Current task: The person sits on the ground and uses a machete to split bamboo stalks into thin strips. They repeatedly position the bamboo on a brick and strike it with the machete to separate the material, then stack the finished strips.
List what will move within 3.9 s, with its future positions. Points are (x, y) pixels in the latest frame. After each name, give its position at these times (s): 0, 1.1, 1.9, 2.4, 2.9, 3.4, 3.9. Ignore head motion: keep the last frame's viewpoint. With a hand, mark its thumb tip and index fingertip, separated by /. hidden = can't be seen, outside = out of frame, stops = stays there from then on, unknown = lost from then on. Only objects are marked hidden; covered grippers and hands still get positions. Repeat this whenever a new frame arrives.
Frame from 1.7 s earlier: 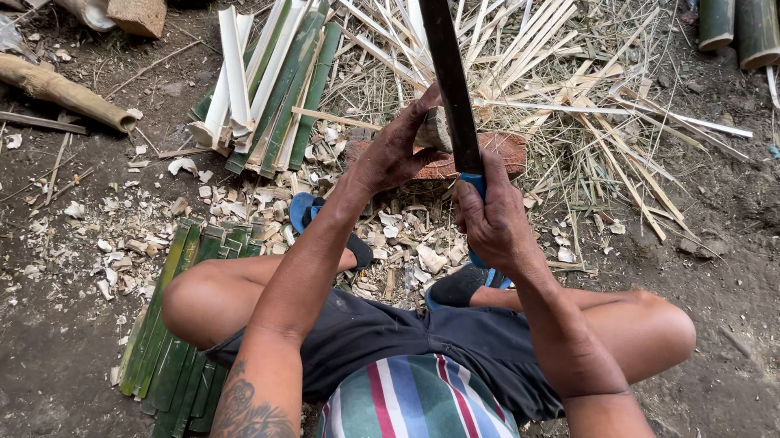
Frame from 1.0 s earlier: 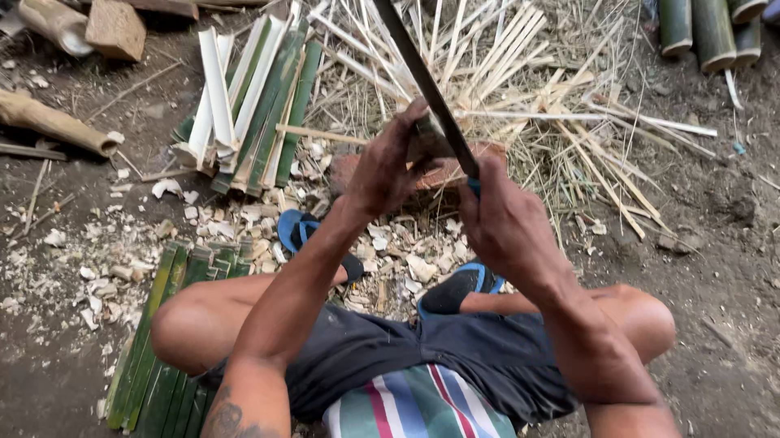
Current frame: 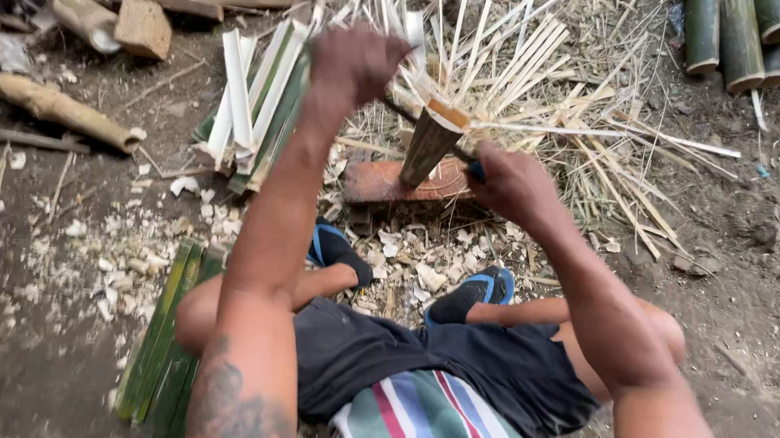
machete with blue handle: (414, 122) (397, 133) (417, 180) (403, 155) (426, 170) (408, 152) (502, 72)
green-backed bamboo strip: (431, 142) (446, 102) hidden hidden hidden (345, 104) hidden
pale split bamboo piece: hidden hidden (435, 103) (476, 88) (450, 65) (518, 116) (507, 60)
left hand: (427, 35)/(410, 9) (397, 85)/(377, 101) (403, 76)/(411, 72) (370, 41)/(385, 39) (414, 44)/(403, 13) (291, 52)/(311, 33) (393, 42)/(372, 12)
right hand: (469, 176)/(485, 168) (461, 185)/(465, 183) (417, 205)/(431, 187) (400, 213)/(408, 216) (417, 181)/(427, 173) (407, 204)/(412, 208) (463, 154)/(468, 147)

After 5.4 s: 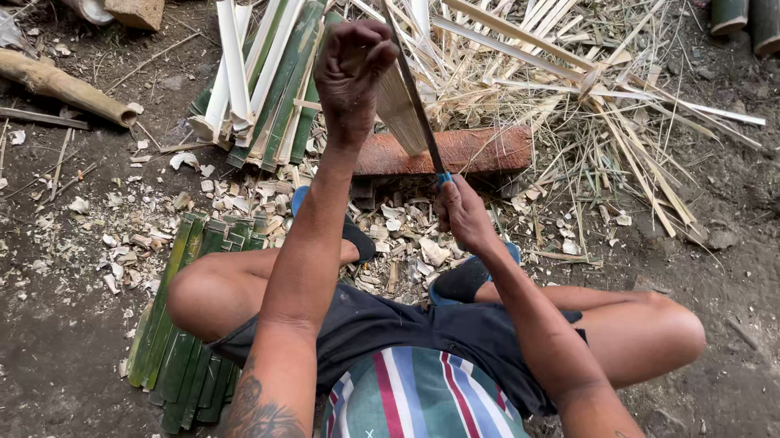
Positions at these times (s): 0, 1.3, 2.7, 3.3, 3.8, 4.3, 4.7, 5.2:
machete with blue handle: (419, 112) (425, 135) (413, 115) (411, 110) (424, 148) (424, 156) (409, 118) (425, 167)
green-backed bamboo strip: (396, 107) (402, 115) (408, 114) (408, 102) (398, 91) (399, 97) (398, 95) (410, 112)
left hand: (392, 54)/(381, 46) (384, 57)/(378, 56) (419, 70)/(404, 59) (410, 44)/(398, 37) (389, 26)/(379, 22) (397, 35)/(384, 27) (391, 27)/(376, 18) (406, 54)/(394, 44)
right hand: (448, 188)/(438, 197) (438, 182)/(436, 202) (431, 195)/(425, 210) (425, 176)/(417, 190) (425, 176)/(425, 193) (428, 180)/(428, 200) (416, 185)/(416, 195) (430, 204)/(429, 219)

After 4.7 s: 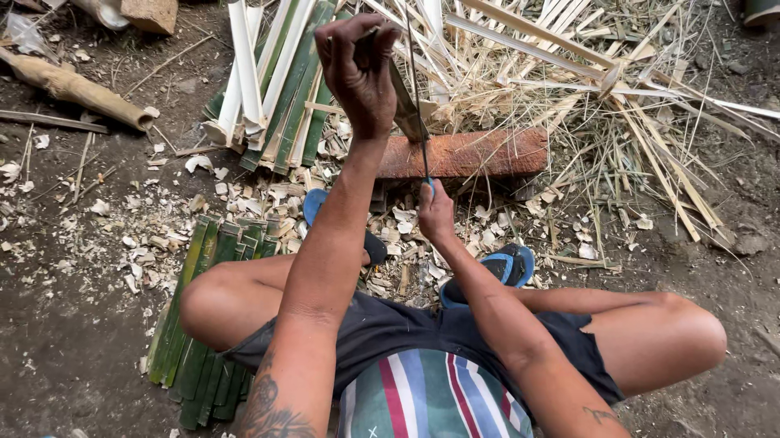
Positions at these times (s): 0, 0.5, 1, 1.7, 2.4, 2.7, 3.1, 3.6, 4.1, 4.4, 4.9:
machete with blue handle: (418, 116) (436, 165) (510, 158) (410, 118) (415, 130) (436, 158) (408, 159) (432, 158) (415, 133) (421, 137) (430, 149)
green-backed bamboo strip: (401, 97) (414, 114) (422, 184) (392, 110) (384, 108) (388, 110) (375, 111) (369, 109) (387, 105) (392, 110) (386, 96)
left hand: (391, 29)/(376, 20) (408, 55)/(396, 45) (420, 148)/(421, 134) (361, 54)/(368, 38) (350, 58)/(373, 58) (356, 55)/(371, 50) (328, 52)/(326, 33) (339, 70)/(296, 34) (406, 81)/(358, 36) (399, 63)/(344, 32) (373, 48)/(315, 33)
right hand: (426, 185)/(426, 194) (441, 202)/(441, 217) (503, 195)/(497, 214) (433, 197)/(428, 199) (437, 198)/(437, 211) (445, 184)/(445, 201) (412, 188)/(415, 198) (440, 197)/(442, 215) (435, 194)/(432, 210) (440, 186)/(437, 202) (438, 186)/(435, 203)

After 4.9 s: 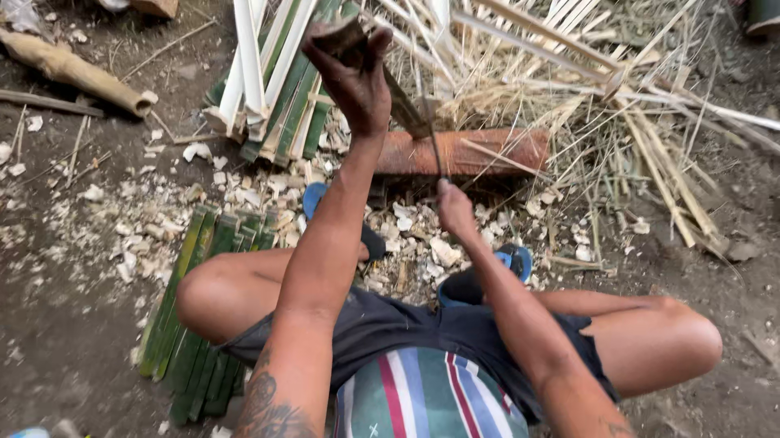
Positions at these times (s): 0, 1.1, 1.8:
machete with blue handle: (434, 146) (319, 164) (259, 207)
green-backed bamboo strip: (394, 91) (200, 229) (199, 335)
left hand: (383, 41)/(324, 24) (271, 138)/(233, 97) (245, 251)/(216, 234)
right hand: (441, 183)/(438, 200) (358, 201)/(371, 211) (312, 232)/(331, 224)

